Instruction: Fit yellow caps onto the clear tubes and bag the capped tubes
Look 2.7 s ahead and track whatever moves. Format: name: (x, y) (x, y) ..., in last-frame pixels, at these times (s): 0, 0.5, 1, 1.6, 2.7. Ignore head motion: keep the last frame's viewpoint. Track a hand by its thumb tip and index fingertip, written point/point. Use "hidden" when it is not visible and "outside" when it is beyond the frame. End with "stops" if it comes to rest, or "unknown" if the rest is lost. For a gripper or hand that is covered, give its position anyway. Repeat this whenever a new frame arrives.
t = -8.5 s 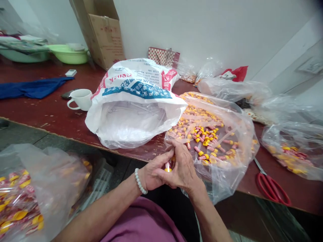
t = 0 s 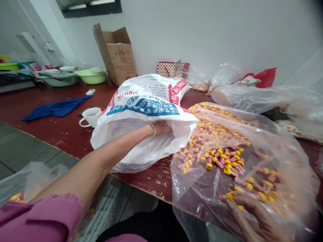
yellow cap with pink stem: (230, 197) (223, 202) (215, 192) (179, 196) hidden
clear plastic tube: hidden hidden (161, 134) (171, 204) hidden
left hand: (162, 132)/(168, 132) (160, 131)/(161, 129) (167, 137)/(165, 138) (179, 214)/(182, 198) (179, 202)/(183, 193)
right hand: (232, 206)/(232, 200) (226, 209)/(226, 205) (216, 195)/(218, 188) (185, 201)/(182, 196) (195, 200)/(186, 185)

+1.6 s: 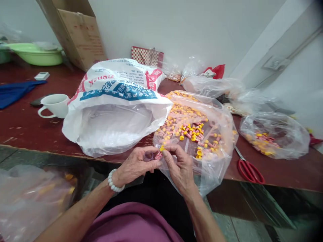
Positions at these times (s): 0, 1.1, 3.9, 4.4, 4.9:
left hand: (161, 162)/(163, 155) (161, 159)/(164, 154) (132, 117)/(133, 115) unknown
right hand: (165, 153)/(163, 151) (171, 150)/(165, 143) (183, 143)/(179, 139) (184, 146)/(180, 139) (184, 142)/(181, 138)

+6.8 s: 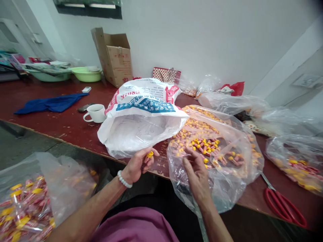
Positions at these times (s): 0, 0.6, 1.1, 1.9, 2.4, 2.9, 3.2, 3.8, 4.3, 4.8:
yellow cap with pink stem: (150, 155) (147, 132) (152, 143) (154, 158) (137, 144) (141, 138) (136, 132) (132, 148) (139, 157) (146, 159)
yellow cap with pink stem: hidden hidden (181, 145) (163, 158) (144, 144) (143, 138) (141, 130) (138, 144) (146, 155) (154, 159)
yellow cap with pink stem: hidden hidden hidden hidden hidden hidden (191, 154) (161, 154) (166, 152) (161, 157)
clear plastic tube: (146, 161) hidden hidden (150, 169) (137, 156) hidden hidden hidden (141, 169) (145, 172)
clear plastic tube: hidden hidden hidden (158, 169) (142, 156) hidden hidden hidden (148, 167) (151, 172)
clear plastic tube: hidden hidden hidden hidden hidden hidden hidden (148, 153) (160, 155) (158, 170)
left hand: (153, 148)/(158, 156) (147, 136)/(149, 134) (159, 148)/(160, 144) (165, 164)/(165, 165) (149, 150)/(151, 141) (139, 140)/(142, 138) (143, 137)/(144, 128) (147, 148)/(144, 145) (155, 158)/(155, 156) (161, 167)/(164, 161)
right hand: (185, 160)/(186, 149) (188, 163)/(185, 162) (185, 145)/(185, 142) (152, 174)/(161, 152) (184, 152)/(186, 146) (201, 152)/(203, 152) (189, 152)/(191, 150) (162, 155)/(164, 152) (170, 150)/(166, 144) (150, 185)/(162, 148)

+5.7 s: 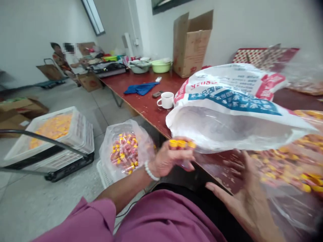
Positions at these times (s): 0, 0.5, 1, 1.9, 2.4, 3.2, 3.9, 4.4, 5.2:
yellow cap with pink stem: hidden hidden hidden outside outside (292, 175) (259, 168) (255, 172) (249, 181)
clear plastic tube: hidden hidden hidden hidden hidden (225, 150) (248, 174) (245, 173) hidden
left hand: (193, 153)/(192, 140) (133, 139)/(130, 135) unknown

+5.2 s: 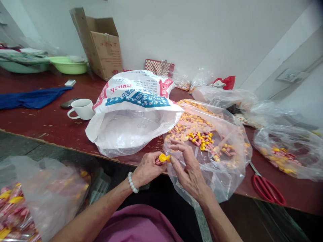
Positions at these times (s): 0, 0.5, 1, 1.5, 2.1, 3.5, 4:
yellow cap with pink stem: (161, 159) (144, 144) (139, 119) (140, 123) (142, 143) (138, 157) (75, 164)
yellow cap with pink stem: (167, 159) (153, 141) (144, 121) (145, 125) (152, 143) (148, 151) (91, 151)
yellow cap with pink stem: hidden hidden hidden hidden (164, 140) (155, 155) (103, 151)
clear plastic tube: hidden hidden hidden hidden (157, 148) (151, 167) (99, 169)
left hand: (167, 165)/(167, 165) (157, 147)/(153, 146) (138, 123)/(143, 121) (142, 125)/(144, 123) (157, 150)/(154, 149) (155, 161)/(152, 160) (99, 160)/(95, 165)
right hand: (171, 161)/(167, 150) (187, 147)/(186, 139) (191, 143)/(193, 143) (194, 141)/(193, 138) (164, 141)/(164, 140) (142, 176)/(152, 147) (140, 170)/(150, 140)

